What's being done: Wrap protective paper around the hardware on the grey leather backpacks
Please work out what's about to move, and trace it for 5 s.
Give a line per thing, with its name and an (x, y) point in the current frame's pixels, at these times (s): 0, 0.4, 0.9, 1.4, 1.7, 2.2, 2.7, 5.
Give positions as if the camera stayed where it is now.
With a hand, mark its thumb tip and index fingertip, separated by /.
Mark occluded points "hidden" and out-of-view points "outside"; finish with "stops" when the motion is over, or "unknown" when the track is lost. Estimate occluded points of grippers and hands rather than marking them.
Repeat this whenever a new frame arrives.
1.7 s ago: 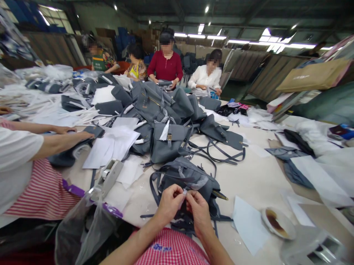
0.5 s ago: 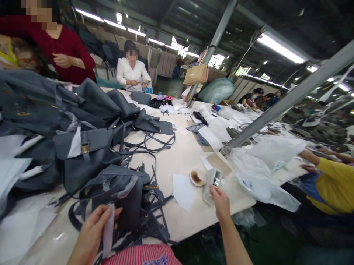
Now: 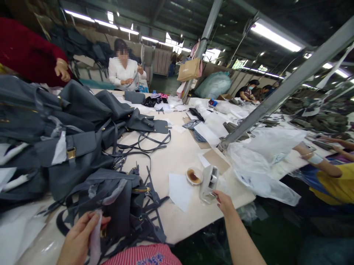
grey leather backpack: (106, 202) (106, 202) (106, 202) (106, 202) (106, 202) (106, 202) (106, 202) (123, 152)
white protective paper: (96, 236) (88, 239) (94, 226) (95, 223) (95, 230) (93, 243) outside (112, 144)
left hand: (101, 215)/(101, 214) (100, 214)/(98, 218) (90, 231)/(97, 231) (83, 242)/(90, 222) (84, 238)/(91, 236) (86, 237)/(89, 238) (83, 240)/(80, 245) (98, 133)/(94, 135)

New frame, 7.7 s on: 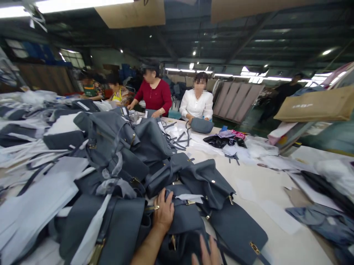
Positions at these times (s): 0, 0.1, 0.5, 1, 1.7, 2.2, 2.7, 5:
grey leather backpack: (183, 225) (185, 227) (177, 236) stops
left hand: (168, 202)/(171, 192) (170, 201)/(172, 191) outside unknown

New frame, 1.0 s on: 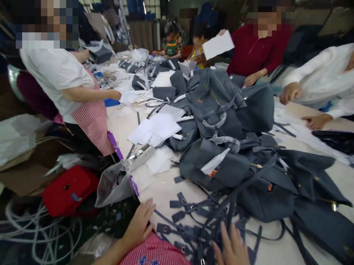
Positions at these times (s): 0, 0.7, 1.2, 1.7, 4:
left hand: (152, 223)/(156, 207) (185, 223)/(191, 205) (173, 199)/(174, 181) (182, 248)/(197, 233) unknown

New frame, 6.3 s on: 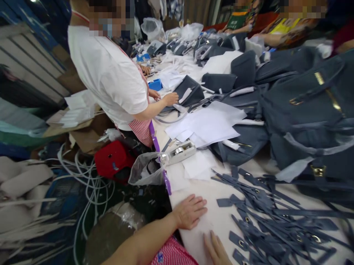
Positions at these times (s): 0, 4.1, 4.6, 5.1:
grey leather backpack: hidden (343, 186) outside outside

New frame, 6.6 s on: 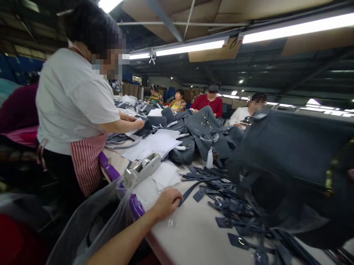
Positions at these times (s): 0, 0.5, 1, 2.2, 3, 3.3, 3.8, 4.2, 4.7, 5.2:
grey leather backpack: hidden (219, 211) (226, 220) (229, 223) stops
white protective paper: (165, 177) (165, 177) (170, 176) (208, 206) (199, 225) (198, 226) (200, 221) (199, 207) (191, 180) (188, 184)
left hand: (178, 201)/(184, 204) (177, 200)/(184, 202) (165, 178)/(166, 178) (207, 245)/(212, 229) (198, 175)/(192, 181) (191, 176)/(194, 184) (195, 183)/(193, 184) (187, 194)/(189, 184) (188, 195)/(185, 183) (187, 167)/(185, 176)

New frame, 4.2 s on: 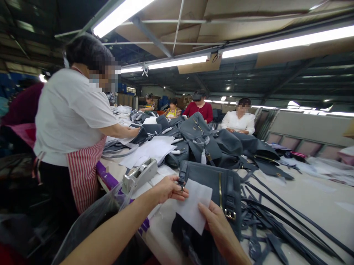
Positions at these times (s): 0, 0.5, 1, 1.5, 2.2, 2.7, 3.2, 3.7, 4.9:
white protective paper: (194, 205) (186, 180) (183, 184) (183, 185) (186, 181) (180, 186) (179, 181) (180, 187) (176, 190)
left hand: (182, 192)/(184, 184) (183, 193)/(180, 183) (181, 168)/(180, 177) (185, 175)/(182, 174) (186, 174)/(185, 175) (182, 173)/(180, 176) (184, 176)/(181, 175) (182, 178)/(180, 177) (181, 177)/(180, 179)
right hand: (196, 202)/(193, 200) (183, 177)/(180, 179) (184, 180)/(182, 178) (181, 181)/(180, 177) (187, 181)/(186, 180) (181, 186)/(184, 173) (179, 181)/(179, 176) (182, 183)/(185, 178) (181, 187)/(179, 181)

